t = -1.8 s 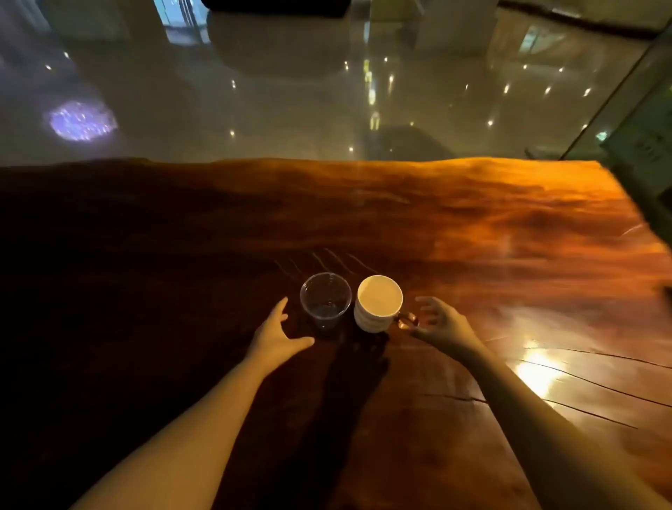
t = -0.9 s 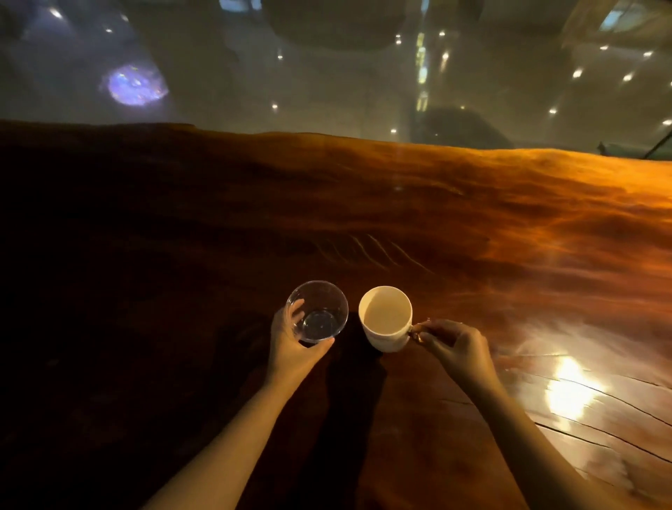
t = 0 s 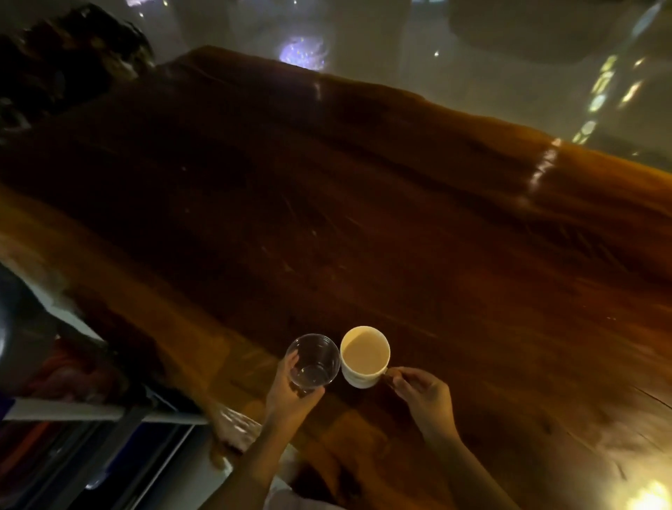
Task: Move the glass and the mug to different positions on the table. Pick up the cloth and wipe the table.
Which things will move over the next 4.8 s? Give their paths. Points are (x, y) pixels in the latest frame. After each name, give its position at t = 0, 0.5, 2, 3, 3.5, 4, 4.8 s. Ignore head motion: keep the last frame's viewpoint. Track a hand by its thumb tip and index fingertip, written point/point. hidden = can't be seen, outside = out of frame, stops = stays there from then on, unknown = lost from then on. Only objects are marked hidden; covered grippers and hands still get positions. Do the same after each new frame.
clear plastic cup: (312, 362) (315, 376) stops
white mug with gold handle: (364, 355) (360, 371) stops
purple cloth: hidden outside outside (384, 321) (623, 378) (606, 418) (606, 383)
left hand: (324, 391)/(296, 350) (315, 425)/(284, 380) outside (353, 348)/(366, 311) (630, 380)/(650, 357) (605, 415)/(610, 385) (515, 276)/(501, 253)
right hand: (394, 378)/(392, 370) (392, 413)/(400, 387) outside (411, 349)/(406, 316) outside (667, 452)/(663, 413) (604, 379)/(629, 356)

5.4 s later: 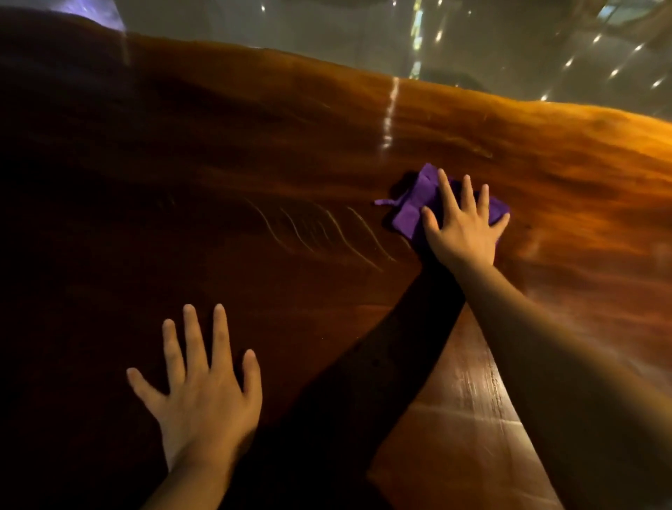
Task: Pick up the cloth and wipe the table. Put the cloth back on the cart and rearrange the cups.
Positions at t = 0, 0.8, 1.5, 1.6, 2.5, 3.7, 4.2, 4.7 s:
purple cloth: (441, 207) (368, 396) outside outside outside hidden hidden hidden
left hand: (247, 350)/(212, 306) (245, 348)/(212, 304) (275, 370)/(236, 313) (373, 496)/(370, 404) outside unknown
right hand: (422, 208)/(441, 173) (336, 421)/(334, 359) outside/(397, 488) outside/(425, 498) outside unknown

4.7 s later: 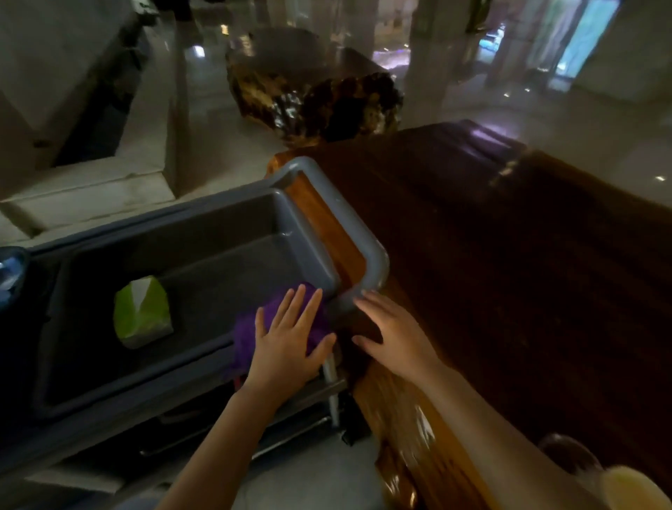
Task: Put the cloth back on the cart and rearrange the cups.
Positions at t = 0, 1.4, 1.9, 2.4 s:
clear plastic cup: (568, 457) (571, 456) outside outside
white mug with gold handle: (633, 491) (644, 498) outside outside
left hand: (332, 334)/(318, 286) (552, 458)/(541, 439) outside outside
right hand: (352, 332)/(353, 290) outside outside outside

